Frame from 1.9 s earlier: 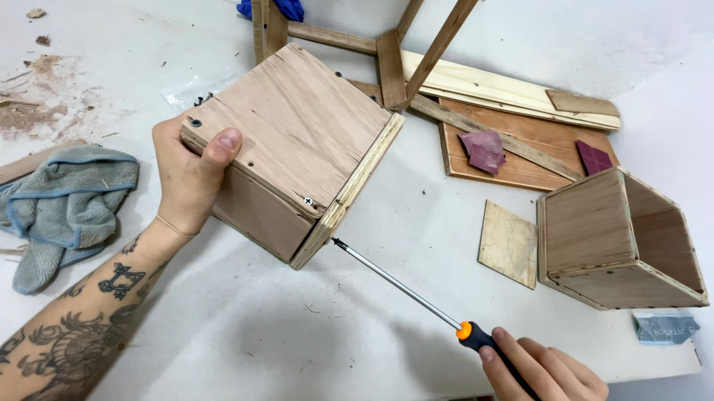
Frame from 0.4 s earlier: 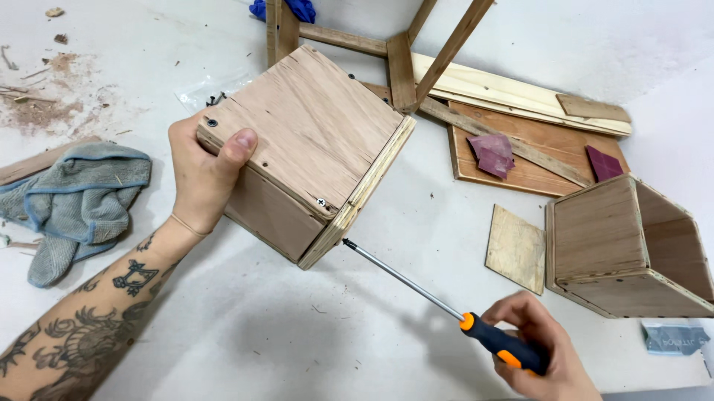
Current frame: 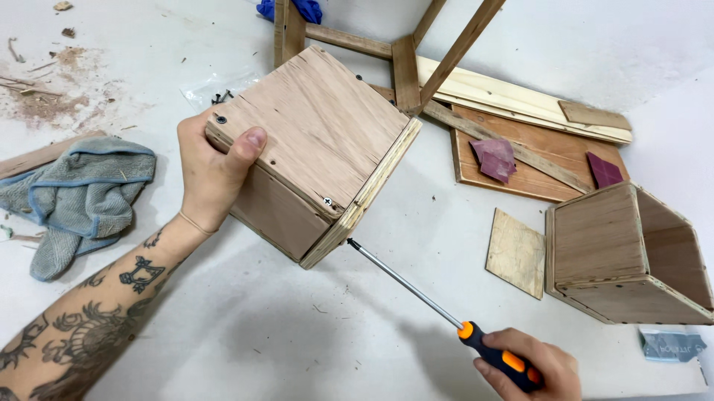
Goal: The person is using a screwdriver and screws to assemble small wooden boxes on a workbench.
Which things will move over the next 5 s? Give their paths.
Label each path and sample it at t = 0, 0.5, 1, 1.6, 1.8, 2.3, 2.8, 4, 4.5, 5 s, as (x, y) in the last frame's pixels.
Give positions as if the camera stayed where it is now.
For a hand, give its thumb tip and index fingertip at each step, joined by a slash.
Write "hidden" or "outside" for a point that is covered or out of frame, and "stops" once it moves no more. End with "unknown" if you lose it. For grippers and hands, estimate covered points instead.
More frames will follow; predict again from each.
black and orange screwdriver: (450, 319) (455, 314) (446, 311) (456, 317) (453, 313) (459, 319) (444, 314) (455, 308) (455, 305) (450, 305)
left hand: (259, 129)/(237, 144) (261, 130)/(231, 148) (261, 131)/(232, 148) (258, 130)/(236, 144) (261, 130)/(235, 146) (259, 129)/(231, 146) (260, 131)/(234, 147) (264, 158)/(253, 142) (283, 184)/(270, 156) (284, 183)/(271, 154)
right hand: (479, 364)/(487, 343) (497, 352)/(502, 335) (490, 352)/(483, 333) (491, 342)/(491, 340) (489, 356)/(488, 330) (504, 355)/(494, 340) (486, 347)/(468, 329) (480, 340)/(491, 316) (487, 336)/(482, 314) (484, 315)/(462, 340)

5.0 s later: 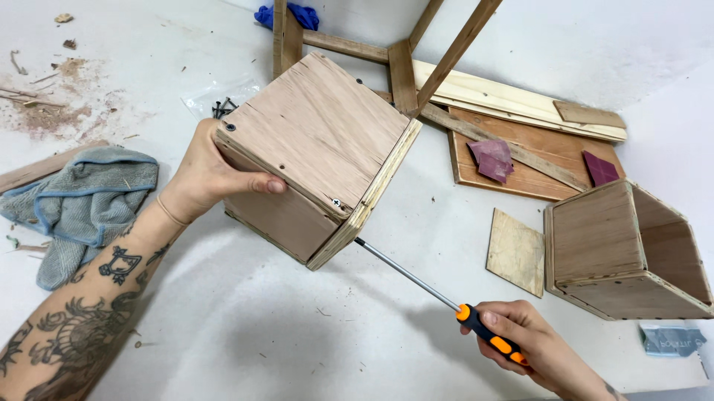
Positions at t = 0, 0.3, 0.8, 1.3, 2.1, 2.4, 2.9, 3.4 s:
plywood box with dark-edged base: (314, 162) (313, 161) (313, 161) (319, 159) (371, 231) (373, 231) (381, 214) (375, 203)
black and orange screwdriver: (450, 304) (449, 299) (444, 302) (457, 300) (542, 261) (522, 270) (524, 285) (517, 250)
left hand: (284, 186)/(270, 158) (281, 187)/(270, 160) (268, 195)/(268, 122) (278, 184)/(278, 149) (273, 150)/(314, 149) (282, 170)/(306, 172) (305, 191)/(315, 142) (303, 185)/(307, 145)
right hand: (484, 313)/(463, 338) (482, 309)/(462, 332) (470, 335)/(462, 331) (481, 337)/(470, 326) (488, 285)/(483, 255) (463, 295)/(471, 261) (452, 294)/(459, 267) (451, 269)/(450, 248)

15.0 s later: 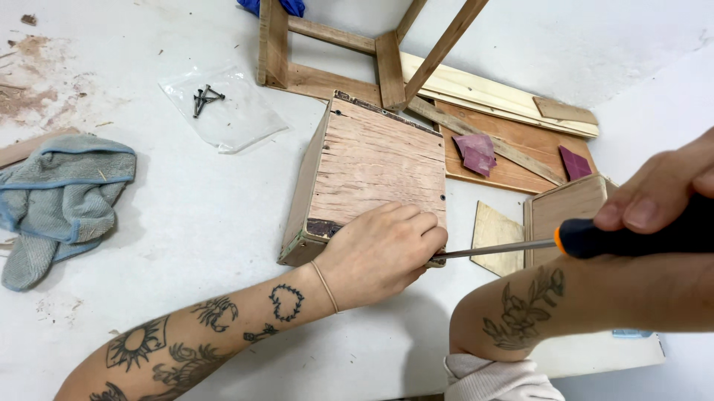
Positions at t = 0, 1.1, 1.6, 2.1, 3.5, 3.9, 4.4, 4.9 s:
black and orange screwdriver: (556, 243) (547, 242) (551, 255) (542, 248) (545, 242) (542, 248) (547, 229) (540, 250)
left hand: (425, 257)/(424, 250) (442, 263)/(428, 253) stops
right hand: outside/(700, 170) outside (610, 233)/(644, 245) (657, 272)/(677, 226) outside (709, 268)/(677, 212) outside/(700, 164) outside/(696, 260)

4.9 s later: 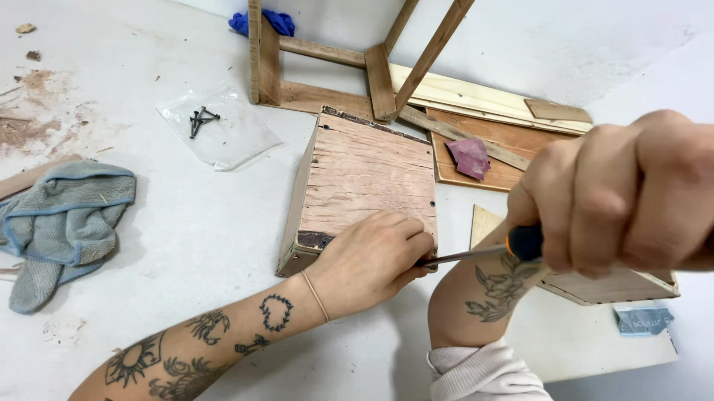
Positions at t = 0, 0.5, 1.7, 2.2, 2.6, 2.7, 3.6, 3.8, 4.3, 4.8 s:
black and orange screwdriver: (505, 247) (517, 255) (534, 255) (574, 338) (571, 327) (570, 327) (579, 345) (580, 344) (532, 331) (481, 300)
small silver screw: hidden hidden hidden hidden hidden hidden (242, 125) (273, 127) (291, 156) hidden
left hand: (432, 268)/(419, 258) (430, 270)/(418, 258) (414, 279)/(427, 259) (184, 125)/(197, 120) (181, 131)/(192, 134) (182, 126)/(190, 125) (232, 122)/(233, 107) (264, 120)/(251, 108) (294, 145)/(310, 133) (312, 169)/(329, 171)
right hand: (689, 235)/(651, 250) (707, 247)/(673, 259) outside/(695, 227) (676, 353)/(655, 345) (703, 370)/(669, 365) (692, 356)/(643, 357) (584, 373)/(581, 344) (590, 378)/(595, 347) (482, 297)/(505, 307) (394, 269)/(397, 252)

